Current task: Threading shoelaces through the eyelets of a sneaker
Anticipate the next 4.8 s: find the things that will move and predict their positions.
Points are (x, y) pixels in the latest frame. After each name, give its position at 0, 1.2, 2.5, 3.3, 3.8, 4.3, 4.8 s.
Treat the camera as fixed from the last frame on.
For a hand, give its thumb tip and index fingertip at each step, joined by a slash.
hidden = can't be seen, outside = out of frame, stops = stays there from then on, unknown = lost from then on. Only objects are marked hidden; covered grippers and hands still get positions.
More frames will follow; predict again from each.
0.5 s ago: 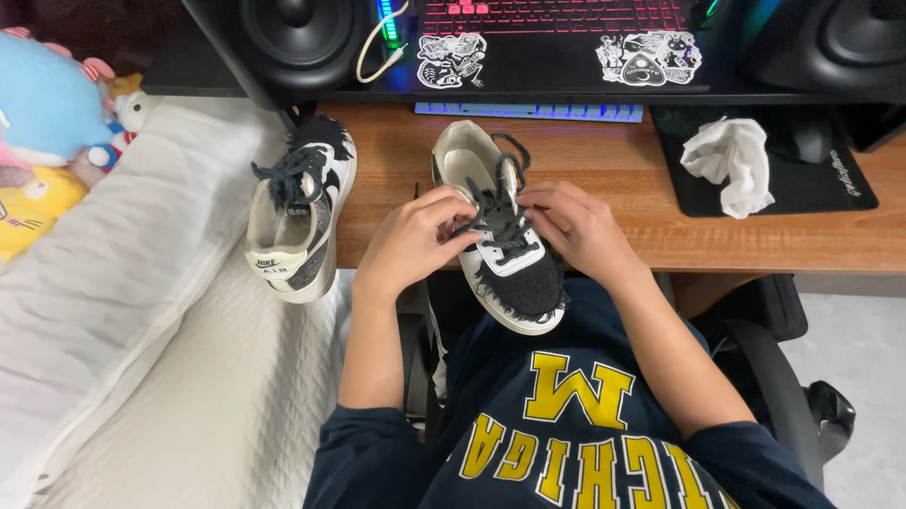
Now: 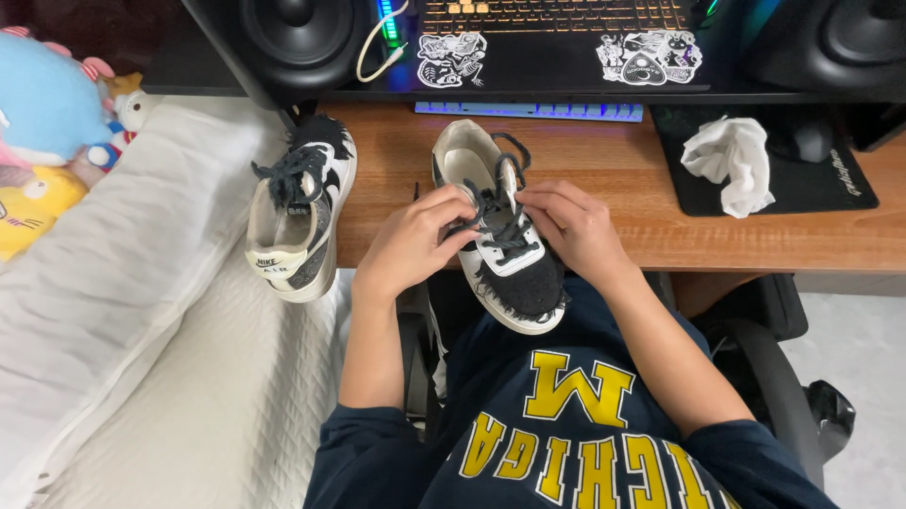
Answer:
dark grey shoelace: (497, 219) (480, 202) (486, 173) (481, 175) (481, 183) (480, 202) (472, 213)
left hand: (474, 239)/(470, 226) (435, 190)/(434, 193) (365, 172)/(366, 174) (342, 161)/(344, 155) (344, 164)/(346, 154) (351, 166)/(355, 156) (352, 174)/(352, 165)
right hand: (523, 205)/(518, 198) (509, 229)/(506, 181) (595, 166)/(587, 178) (580, 176)/(572, 195) (599, 174)/(589, 206) (582, 175)/(576, 219) (522, 166)/(512, 143)

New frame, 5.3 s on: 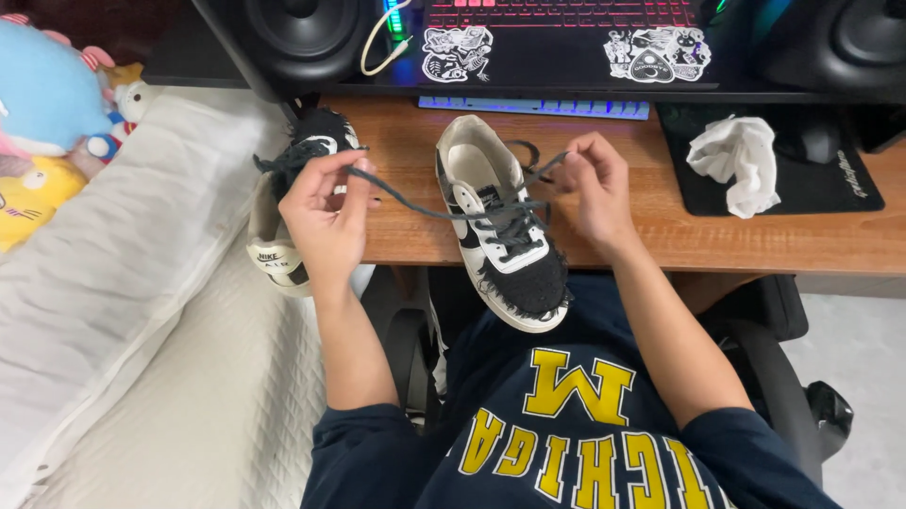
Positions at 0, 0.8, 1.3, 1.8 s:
left hand: (363, 162)/(362, 153) (448, 213)/(461, 215) (455, 216)/(464, 221) (453, 217)/(454, 226)
right hand: (570, 155)/(563, 160) (488, 206)/(484, 194) (479, 214)/(478, 206) (480, 213)/(477, 207)

